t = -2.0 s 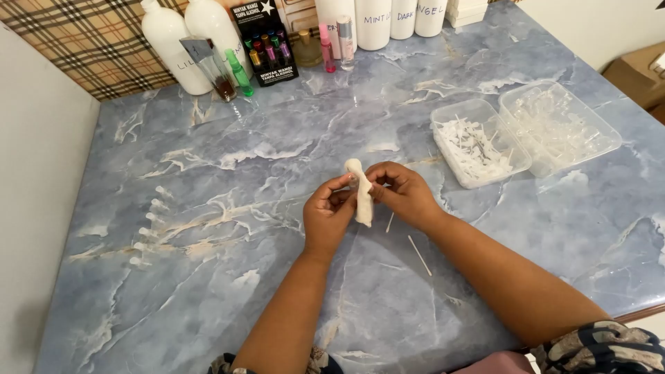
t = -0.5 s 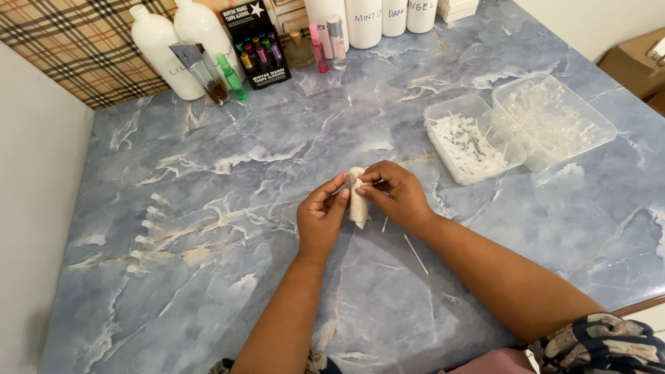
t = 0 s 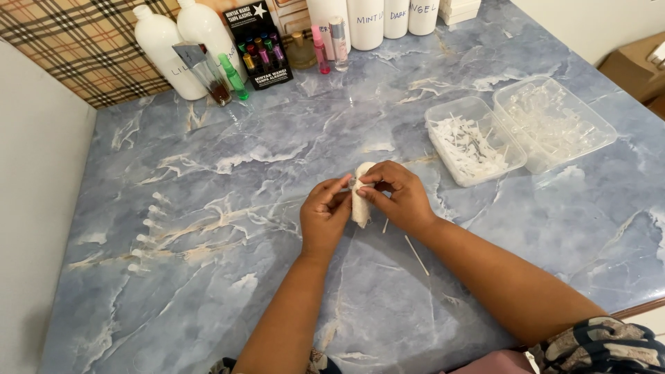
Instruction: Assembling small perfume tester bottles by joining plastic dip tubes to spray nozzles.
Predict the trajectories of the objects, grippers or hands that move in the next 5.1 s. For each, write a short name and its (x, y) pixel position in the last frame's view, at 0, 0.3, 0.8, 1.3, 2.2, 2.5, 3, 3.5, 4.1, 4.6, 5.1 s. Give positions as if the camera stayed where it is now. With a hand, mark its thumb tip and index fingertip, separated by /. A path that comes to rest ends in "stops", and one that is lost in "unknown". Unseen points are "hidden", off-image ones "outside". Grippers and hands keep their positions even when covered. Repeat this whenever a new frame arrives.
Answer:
left hand: (353, 195)/(347, 175) (347, 192)/(345, 173) (351, 196)/(345, 172) (354, 195)/(349, 180) (350, 191)/(344, 177) (348, 188)/(348, 177) (348, 188)/(349, 177) (351, 191)/(352, 181) (341, 189)/(342, 183) stops

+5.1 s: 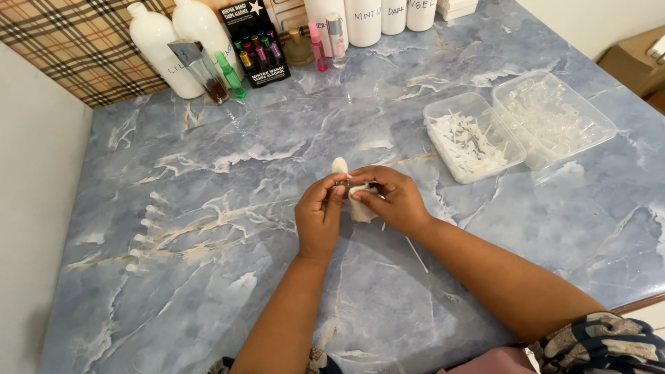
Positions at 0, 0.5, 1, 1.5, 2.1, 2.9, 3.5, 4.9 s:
beige cloth: (359, 201) (365, 204) (364, 232) (371, 228) stops
white cotton swab: (383, 225) (383, 225) (383, 225) (383, 225) (377, 175) (357, 186) stops
left hand: (340, 185)/(344, 176) (356, 191)/(347, 175) (352, 191)/(347, 175) (354, 194)/(352, 177) stops
right hand: (349, 196)/(350, 180) (355, 186)/(359, 175) (349, 215)/(352, 205) (386, 189)/(382, 184) (384, 175)/(385, 174) (372, 182)/(377, 183) stops

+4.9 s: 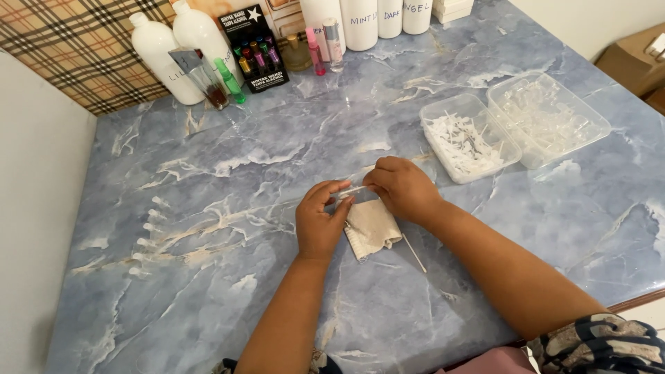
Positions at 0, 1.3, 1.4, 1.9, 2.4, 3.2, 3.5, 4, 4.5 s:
white cotton swab: (355, 190) (355, 189) (355, 189) (355, 190) (356, 190) (357, 187) (359, 184) (360, 183) (364, 178)
right hand: (368, 184)/(371, 187) (369, 181)/(369, 186) (368, 183)/(370, 186) (371, 182)/(372, 188) (371, 186)/(373, 188) (373, 178)/(370, 184) (375, 173)/(374, 180) (379, 170)/(377, 181) (379, 168)/(378, 173)

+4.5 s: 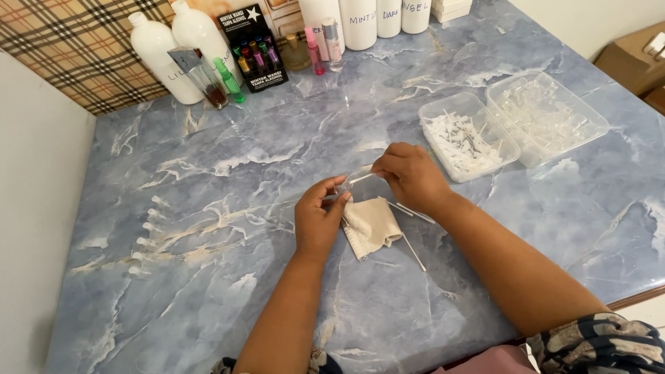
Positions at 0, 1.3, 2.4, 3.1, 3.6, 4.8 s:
white cotton swab: (363, 177) hidden (374, 218) stops
left hand: (349, 194)/(343, 177) (346, 194)/(342, 176) (352, 196)/(330, 165) (456, 151)/(459, 143) (449, 143)/(450, 148) (379, 169)/(373, 161)
right hand: (378, 167)/(376, 172) (364, 200)/(357, 186) (368, 203)/(362, 192) (465, 151)/(460, 141) (476, 148)/(471, 147) (385, 170)/(377, 159)

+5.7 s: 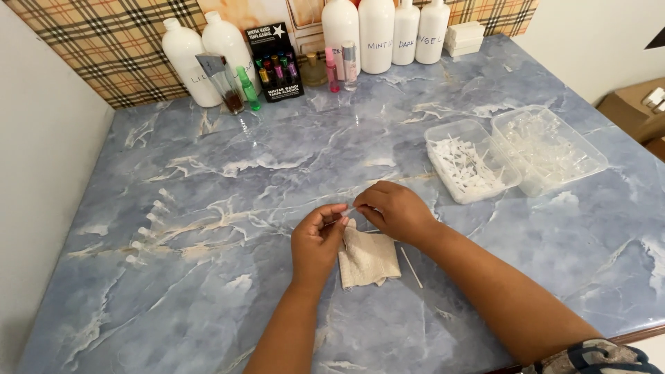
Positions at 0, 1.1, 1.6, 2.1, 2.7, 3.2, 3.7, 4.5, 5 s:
white cotton swab: hidden hidden hidden hidden hidden (381, 221) (358, 204) (352, 211) (353, 211)
right hand: (360, 208)/(359, 204) (382, 209)/(382, 202) (403, 223)/(397, 217) (390, 216)/(385, 215) (362, 228)/(360, 219) (388, 218)/(397, 220) (369, 204)/(366, 197) (361, 208)/(362, 209) (362, 207)/(364, 209)

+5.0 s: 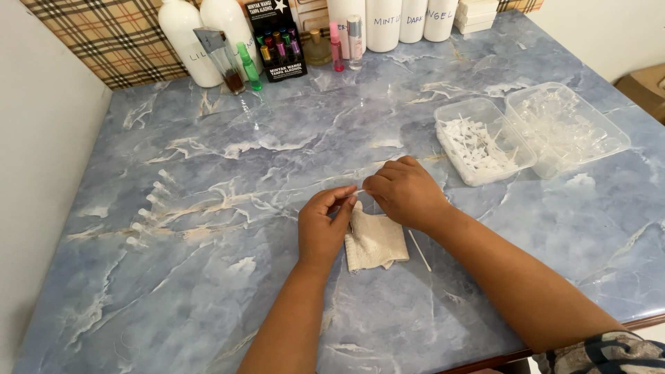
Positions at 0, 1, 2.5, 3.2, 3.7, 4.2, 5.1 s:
beige cloth: (375, 239) (375, 239) (369, 221) (367, 214) (367, 215) (363, 221) (375, 223)
right hand: (368, 188)/(371, 190) (364, 207)/(361, 195) (362, 200)/(368, 195) (364, 192)/(370, 186) (365, 195)/(370, 187) (357, 198)/(362, 191) (362, 201)/(366, 191)

